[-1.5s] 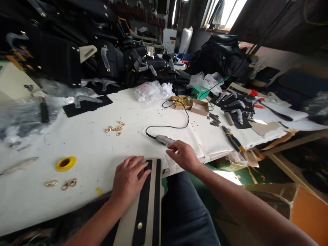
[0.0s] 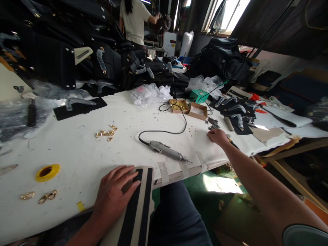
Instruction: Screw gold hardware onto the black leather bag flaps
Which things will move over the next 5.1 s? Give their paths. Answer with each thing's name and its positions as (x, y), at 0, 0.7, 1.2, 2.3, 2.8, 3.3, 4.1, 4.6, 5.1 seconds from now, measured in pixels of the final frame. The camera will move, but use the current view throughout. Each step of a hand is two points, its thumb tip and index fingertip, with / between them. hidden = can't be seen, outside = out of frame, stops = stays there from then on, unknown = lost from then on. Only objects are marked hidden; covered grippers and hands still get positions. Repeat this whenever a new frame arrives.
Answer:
black leather flap with striped beige back: (132, 212) (130, 214) (130, 212) (130, 215) (129, 216) (129, 218) (128, 219) (129, 220) (132, 227)

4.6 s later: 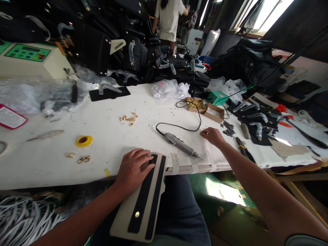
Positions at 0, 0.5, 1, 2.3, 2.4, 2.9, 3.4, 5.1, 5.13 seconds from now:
black leather flap with striped beige back: (142, 193) (144, 198) (144, 203) (145, 202) (145, 201) (146, 198) (146, 199) stops
silver corded electric screwdriver: (181, 145) (181, 145) (181, 145) (181, 145) (181, 145) (180, 145) (185, 134) (166, 143) (165, 143)
small gold screw: (201, 133) (202, 133) (153, 162) stops
right hand: (202, 134)/(201, 135) (202, 133)/(202, 134) (153, 163)/(153, 166) (152, 165)/(156, 164) (152, 164)/(156, 165) (171, 150)/(175, 142) (181, 140)/(176, 141) (143, 156)/(151, 155) (143, 156)/(151, 155)

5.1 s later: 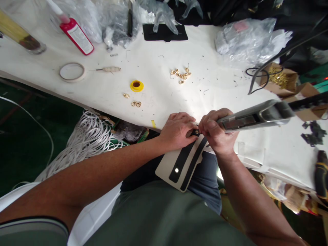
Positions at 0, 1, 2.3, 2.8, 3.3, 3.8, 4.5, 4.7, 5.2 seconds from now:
black leather flap with striped beige back: (182, 160) (181, 160) (193, 152) (191, 167) (196, 170) (194, 179) (198, 182) (198, 178) (207, 167)
silver corded electric screwdriver: (247, 118) hidden (233, 128) stops
left hand: (197, 137)/(197, 130) (195, 138)/(197, 130) (200, 152)/(197, 141) (196, 154)/(195, 149) (198, 159)/(197, 157) (200, 161)/(192, 166) (209, 159)/(203, 161) (208, 154)/(206, 151) (208, 169)/(206, 160)

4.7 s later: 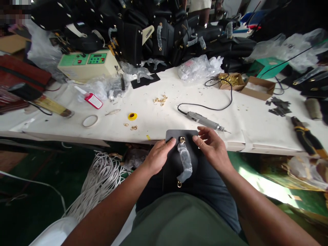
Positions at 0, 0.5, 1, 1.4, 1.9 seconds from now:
black leather flap with striped beige back: (180, 159) (186, 150) (178, 147) (181, 151) (181, 153)
left hand: (176, 137)/(181, 140) (183, 149)/(186, 147) (177, 143)/(177, 148) (178, 146)/(177, 155) (179, 147)/(177, 154)
right hand: (193, 138)/(196, 135) (201, 132)/(200, 133) (185, 166)/(182, 161) (186, 172)/(182, 172) (187, 177)/(179, 172)

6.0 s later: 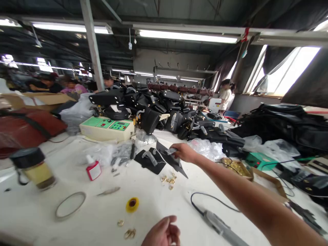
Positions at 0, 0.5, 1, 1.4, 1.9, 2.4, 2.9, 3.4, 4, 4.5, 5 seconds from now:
black leather flap with striped beige back: (172, 159) outside outside outside outside outside outside outside outside outside outside
gold ring fitting: (132, 234) (132, 234) (132, 234) (132, 234) (132, 234) (132, 234) (132, 234) (133, 236) outside outside outside
right hand: (175, 157)/(169, 156) outside outside outside unknown

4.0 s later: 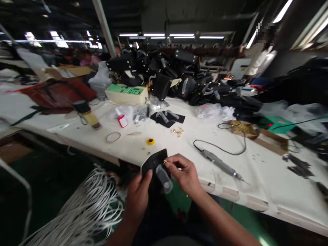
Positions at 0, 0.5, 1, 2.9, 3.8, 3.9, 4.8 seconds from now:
black leather flap with striped beige back: (157, 175) (174, 180) (176, 183) (183, 182) (192, 198) (192, 196) (190, 200)
gold ring fitting: (166, 162) (174, 171) (177, 175) hidden hidden hidden hidden
left hand: (151, 176)/(153, 174) (168, 179)/(169, 170) (169, 179)/(172, 172) unknown
right hand: (166, 166)/(165, 167) (176, 175)/(176, 175) (179, 178)/(179, 181) (186, 197)/(179, 175) (197, 184)/(194, 188) (197, 185)/(195, 188) (196, 177)/(198, 182)

